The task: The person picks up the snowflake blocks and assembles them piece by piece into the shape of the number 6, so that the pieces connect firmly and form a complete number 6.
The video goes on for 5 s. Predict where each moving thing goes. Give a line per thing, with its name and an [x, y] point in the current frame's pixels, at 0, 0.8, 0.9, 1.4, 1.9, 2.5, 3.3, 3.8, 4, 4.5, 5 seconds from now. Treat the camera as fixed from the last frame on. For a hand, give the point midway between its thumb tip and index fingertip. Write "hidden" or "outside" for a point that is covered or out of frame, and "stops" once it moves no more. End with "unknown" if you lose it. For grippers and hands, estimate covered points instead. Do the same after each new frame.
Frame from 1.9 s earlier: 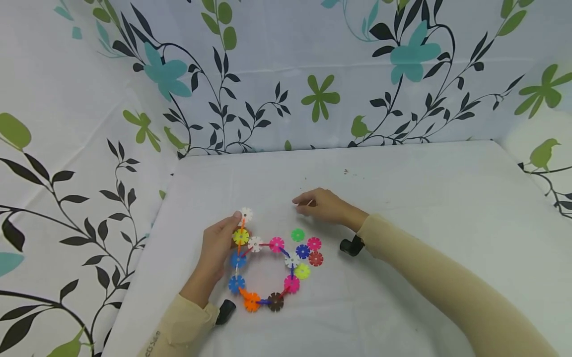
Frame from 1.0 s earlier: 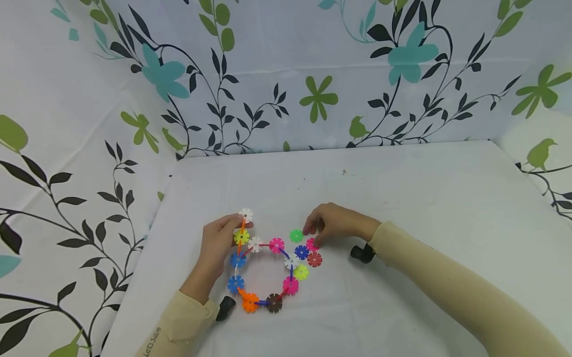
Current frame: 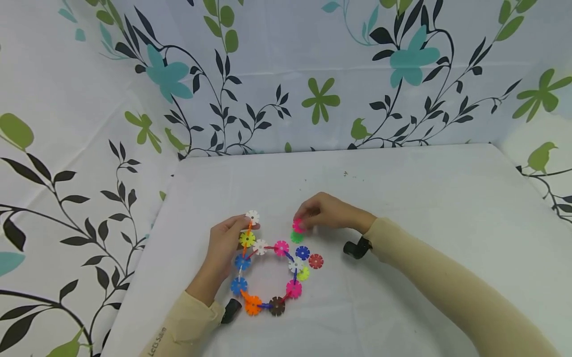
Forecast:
pink snowflake block: [299, 226] [269, 207] [269, 207] [267, 210] [267, 212] [262, 216] [259, 215] [261, 215] [263, 215] stops
green snowflake block: [297, 237] [297, 237] [297, 237] [297, 237] [297, 237] [297, 237] [297, 236] [288, 221] [281, 211] [277, 208] [276, 211]
left hand: [246, 219] [252, 214] [252, 214] [253, 215] [255, 218] [255, 220] [253, 216] [256, 217] [258, 216] stops
right hand: [293, 224] [266, 208] [265, 208] [264, 210] [264, 212] [287, 205] [291, 237] [282, 216] [277, 206] [274, 203] [272, 206]

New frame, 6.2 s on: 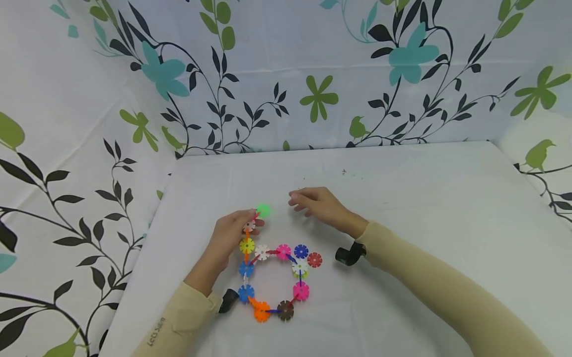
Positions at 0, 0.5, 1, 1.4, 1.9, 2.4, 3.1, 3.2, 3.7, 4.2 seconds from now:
multicolored snowflake block assembly: [262, 252] [258, 254] [255, 261] [256, 262] [258, 263] [261, 264] stops
pink snowflake block: [256, 217] [250, 219] [246, 226] [246, 227] [248, 229] [252, 230] stops
green snowflake block: [264, 210] [259, 212] [255, 219] [255, 221] [258, 222] [262, 221] stops
dark blue snowflake block: [301, 251] [301, 251] [301, 251] [299, 252] [296, 244] [281, 221] [275, 217] stops
left hand: [252, 212] [246, 214] [243, 216] [244, 220] [248, 222] [252, 220] stops
right hand: [286, 196] [293, 212] [295, 235] [295, 250] [293, 240] [280, 222] [273, 218] stops

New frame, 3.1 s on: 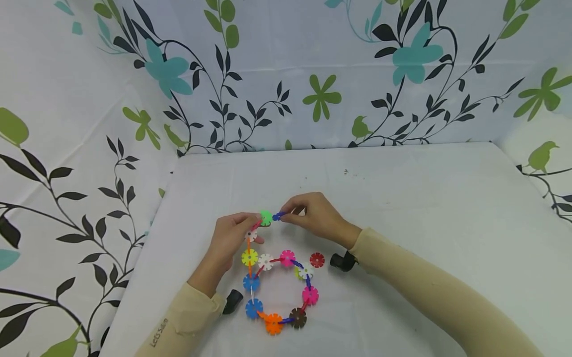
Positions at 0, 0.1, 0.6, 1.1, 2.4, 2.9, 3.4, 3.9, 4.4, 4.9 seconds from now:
dark blue snowflake block: [278, 216] [278, 216] [277, 217] [276, 220] [267, 219] [271, 220] stops
red snowflake block: [317, 260] [317, 260] [317, 260] [317, 260] [317, 259] [301, 231] [287, 216] [286, 217] [283, 218] [283, 221]
left hand: [256, 216] [257, 216] [260, 217] [258, 217] [250, 214] [263, 218] stops
right hand: [276, 218] [276, 217] [273, 217] [274, 220] [312, 258] [295, 227] [285, 213] [283, 215] stops

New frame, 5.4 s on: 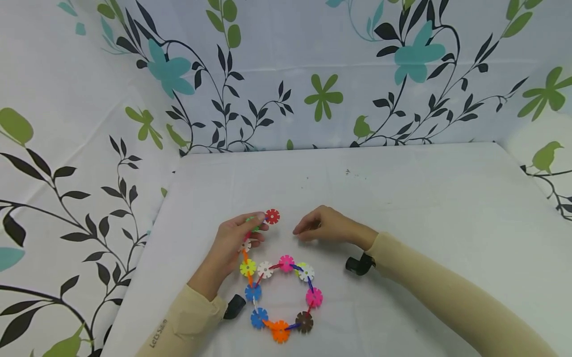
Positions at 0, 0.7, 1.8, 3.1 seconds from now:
multicolored snowflake block assembly: [265, 270] [263, 270] [268, 275] [277, 276]
green snowflake block: [255, 228] [253, 230] [258, 232] [266, 235]
dark blue snowflake block: [264, 221] [262, 222] [267, 225] [275, 229]
red snowflake block: [272, 216] [270, 217] [276, 221] [284, 226]
yellow snowflake block: [303, 268] hidden [307, 241] [295, 223]
left hand: [260, 216] [258, 218] [265, 220] [274, 223]
right hand: [292, 236] [299, 268] [303, 238] [290, 225]

